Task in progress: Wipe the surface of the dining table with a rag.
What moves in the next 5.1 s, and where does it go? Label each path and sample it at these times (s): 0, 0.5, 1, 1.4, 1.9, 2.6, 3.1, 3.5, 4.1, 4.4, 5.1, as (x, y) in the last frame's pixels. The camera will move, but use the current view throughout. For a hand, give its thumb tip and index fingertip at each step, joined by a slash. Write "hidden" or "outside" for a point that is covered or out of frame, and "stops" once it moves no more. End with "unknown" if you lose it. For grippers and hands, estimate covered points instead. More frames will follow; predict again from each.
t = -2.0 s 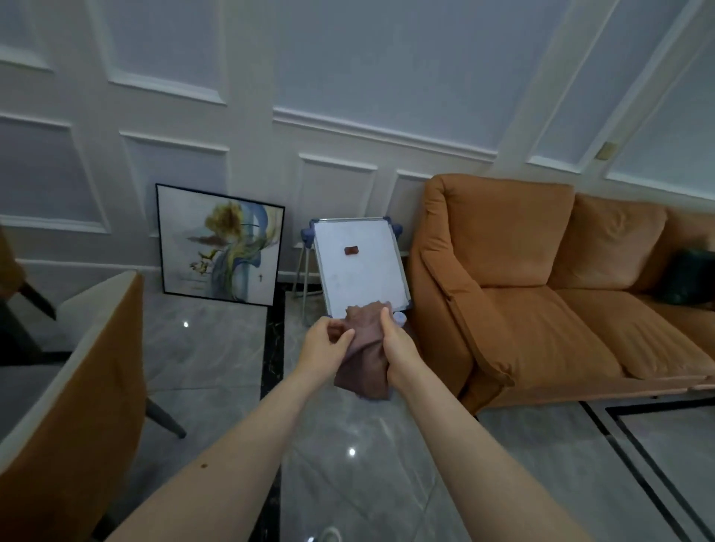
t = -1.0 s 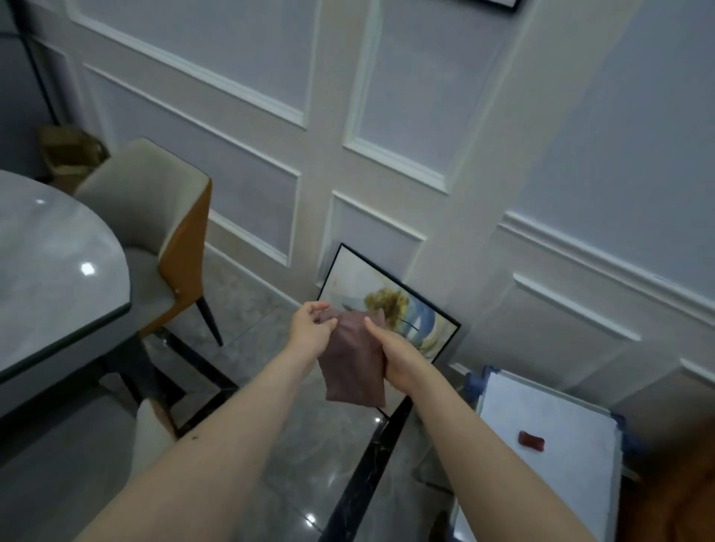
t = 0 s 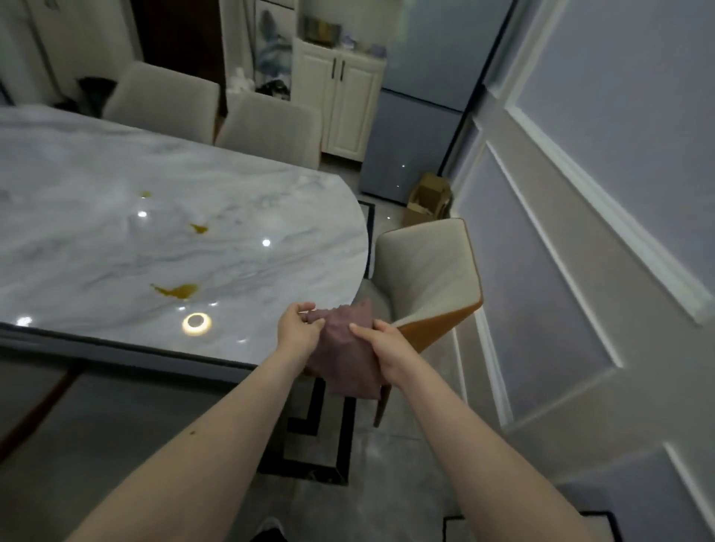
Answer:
mauve cleaning rag: (345, 351) (294, 276) (270, 219) (244, 222) (231, 225) (198, 222) (207, 205) (190, 196) (175, 190) (154, 220) (200, 238)
left hand: (320, 322)/(313, 310) (266, 267)/(259, 262) (249, 231)/(257, 225) (180, 237)/(164, 228) (141, 236)/(118, 230) (138, 240)/(117, 231) (114, 216)/(96, 210) (98, 216)/(80, 207) (99, 217)/(82, 209) (98, 216)/(83, 212) (107, 249)/(105, 243)
right hand: (347, 326)/(347, 324) (294, 253)/(295, 257) (264, 196)/(263, 204) (237, 218)/(238, 205) (208, 222)/(215, 210) (173, 226)/(170, 213) (184, 203)/(187, 192) (168, 195)/(169, 183) (153, 191)/(150, 181) (131, 229)/(120, 218) (184, 250)/(172, 239)

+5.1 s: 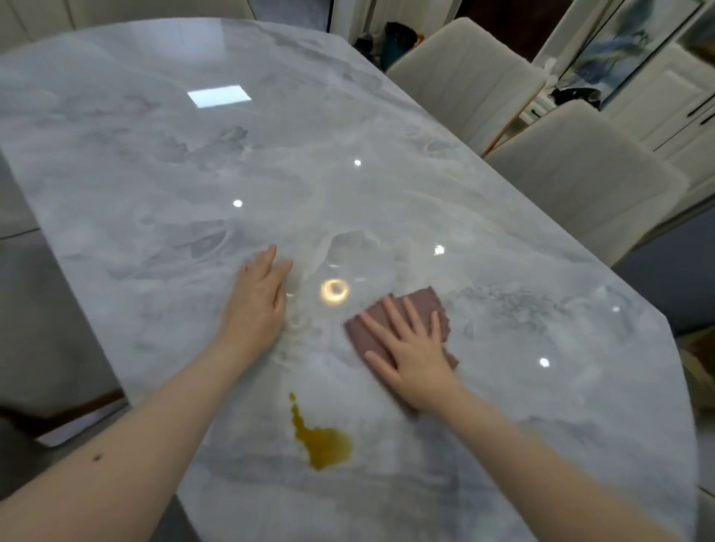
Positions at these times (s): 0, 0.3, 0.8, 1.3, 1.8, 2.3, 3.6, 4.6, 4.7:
mauve cleaning rag: (402, 340) (358, 320) (374, 373) (365, 408) (400, 451) (446, 512) outside (336, 529) outside
left hand: (279, 286)/(284, 266) (240, 382)/(244, 349) (237, 460)/(226, 410) (235, 464)/(226, 408) (234, 460)/(224, 408) (254, 453)/(238, 409) outside/(304, 483) (239, 515)/(200, 467) (242, 506)/(201, 465)
right hand: (368, 349)/(364, 310) (317, 314)/(324, 281) (328, 370)/(333, 330) (323, 419)/(315, 370) (358, 463)/(349, 407) (398, 517)/(398, 451) (422, 529)/(441, 475) outside/(285, 474) outside/(324, 531)

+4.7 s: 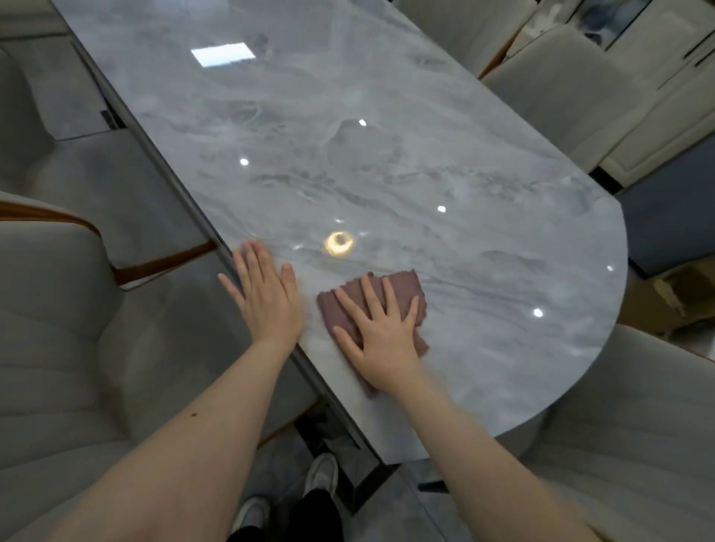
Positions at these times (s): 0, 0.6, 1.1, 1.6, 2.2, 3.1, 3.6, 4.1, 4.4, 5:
mauve cleaning rag: (373, 323) (454, 414) outside outside outside outside outside outside outside outside
left hand: (282, 265)/(252, 242) (397, 376)/(380, 350) (645, 468)/(629, 450) outside outside outside outside outside outside outside
right hand: (336, 328)/(338, 289) (433, 424)/(420, 395) (704, 537)/(691, 512) outside outside outside outside outside outside outside

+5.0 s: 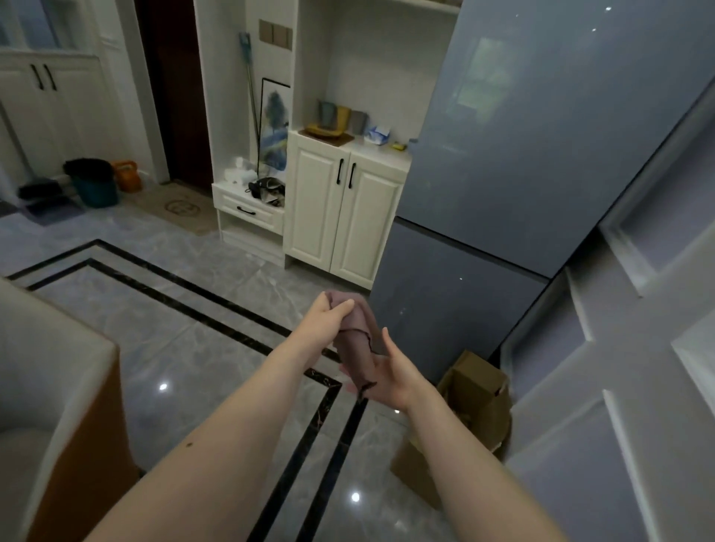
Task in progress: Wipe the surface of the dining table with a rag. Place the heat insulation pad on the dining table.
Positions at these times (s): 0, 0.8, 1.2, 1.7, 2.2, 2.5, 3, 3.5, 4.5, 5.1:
mauve cleaning rag: (356, 339) (332, 203) (326, 151) (344, 127) (375, 138) (392, 148) (414, 164) stops
left hand: (350, 300)/(346, 297) (313, 190)/(316, 187) (307, 146)/(313, 137) (328, 120)/(330, 115) (359, 127)/(366, 126) (387, 132)/(391, 134) (414, 152)/(419, 152) (407, 154)/(412, 155) (316, 126)/(314, 121) (313, 125)/(303, 126)
right hand: (383, 327)/(347, 355) (350, 197)/(347, 193) (344, 151)/(342, 146) (366, 134)/(358, 126) (394, 142)/(387, 133) (406, 152)/(403, 147) (413, 164)/(415, 164) (410, 157)/(409, 158) (339, 136)/(341, 138) (333, 129)/(341, 135)

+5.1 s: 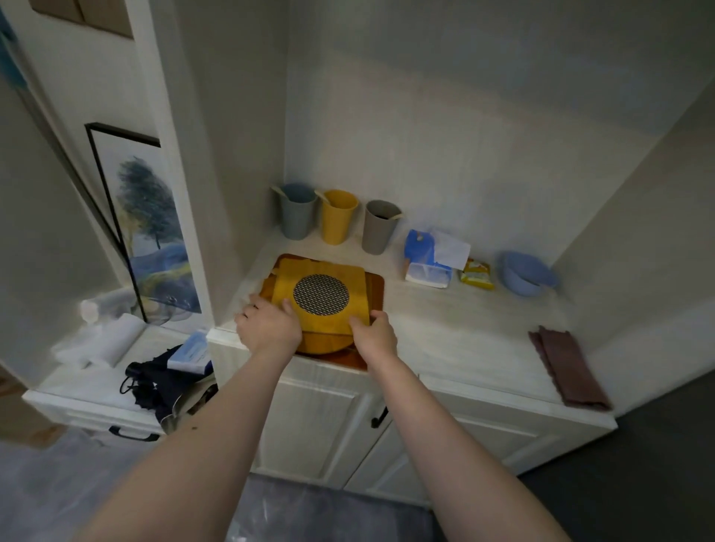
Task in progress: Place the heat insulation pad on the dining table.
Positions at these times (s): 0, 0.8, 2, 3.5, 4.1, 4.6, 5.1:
brown slotted heat pad: (322, 315) (331, 354) outside hidden hidden hidden hidden
stack of yellow bamboo heat pads: (321, 298) (328, 332) outside hidden hidden hidden hidden
left hand: (283, 300)/(249, 297) (273, 322)/(246, 352) unknown
right hand: (350, 313)/(367, 311) (362, 335)/(383, 342) outside unknown

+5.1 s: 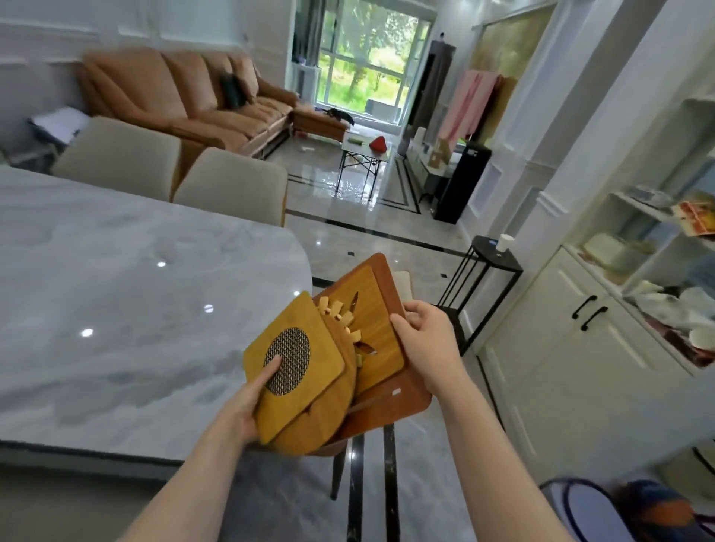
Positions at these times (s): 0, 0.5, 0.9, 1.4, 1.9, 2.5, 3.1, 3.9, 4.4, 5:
brown slotted heat pad: (363, 353) (360, 295) (316, 281) (289, 263) (291, 272) (263, 296) (257, 307) stops
stack of yellow bamboo heat pads: (306, 363) (304, 319) (262, 308) (232, 297) (243, 292) (210, 304) (215, 307) (223, 304) (235, 302) (229, 313)
left hand: (283, 356)/(294, 367) (294, 311)/(291, 321) (248, 301)/(248, 312) (218, 294)/(219, 304) (230, 289)/(223, 300) (201, 305)/(194, 312) (208, 305)/(197, 320) (217, 302)/(207, 318) (230, 300)/(219, 317) (232, 302)/(220, 319)
right hand: (393, 310)/(393, 299) (360, 280)/(369, 263) (308, 256)/(317, 241) (287, 238)/(291, 235) (290, 245)/(289, 250) (261, 268)/(259, 275) (251, 280)/(260, 280) (261, 305)/(246, 282) (264, 308)/(246, 290) (262, 294)/(246, 288)

